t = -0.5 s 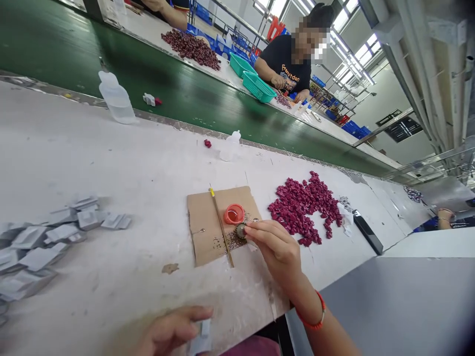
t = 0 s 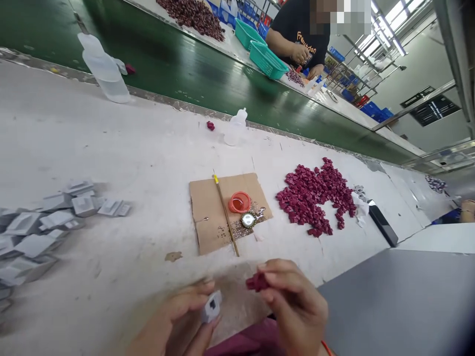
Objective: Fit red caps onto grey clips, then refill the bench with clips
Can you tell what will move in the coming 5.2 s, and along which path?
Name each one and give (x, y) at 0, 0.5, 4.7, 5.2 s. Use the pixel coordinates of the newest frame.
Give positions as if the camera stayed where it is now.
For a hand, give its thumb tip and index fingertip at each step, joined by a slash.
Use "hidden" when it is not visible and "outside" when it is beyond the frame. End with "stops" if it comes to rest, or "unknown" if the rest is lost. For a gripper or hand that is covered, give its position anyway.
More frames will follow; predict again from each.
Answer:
grey clip: hidden (210, 289) hidden (62, 63)
red cap: (257, 282) (226, 293) hidden (75, 67)
red cap: hidden hidden (252, 285) (229, 296)
right hand: (265, 288)/(265, 281) (242, 302)/(234, 298) (258, 292)/(257, 274) (229, 310)/(226, 290)

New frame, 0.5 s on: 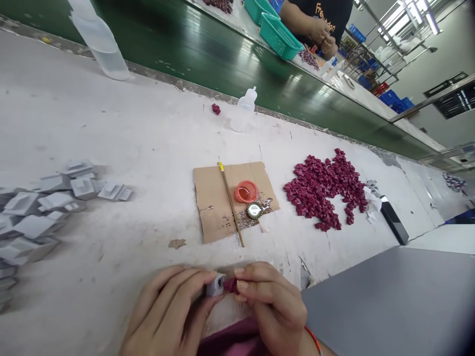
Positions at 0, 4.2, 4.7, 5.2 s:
grey clip: (215, 286) hidden (36, 9) hidden
red cap: (231, 285) hidden (53, 17) hidden
red cap: hidden (259, 279) (233, 288) (218, 298)
right hand: (246, 294)/(239, 291) (265, 287)/(264, 268) (234, 302)/(230, 281) (227, 300)/(221, 295)

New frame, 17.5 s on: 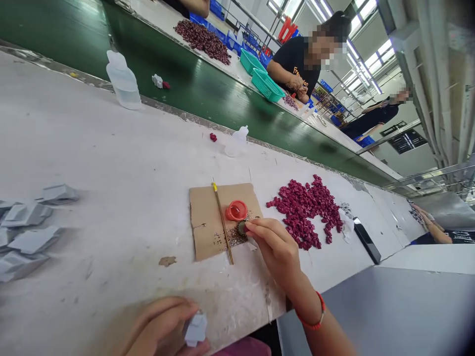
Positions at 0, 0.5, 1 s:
red cap: hidden (260, 258) (215, 309)
right hand: (254, 231)/(245, 227) (265, 266)/(265, 258) (229, 319)/(220, 310)

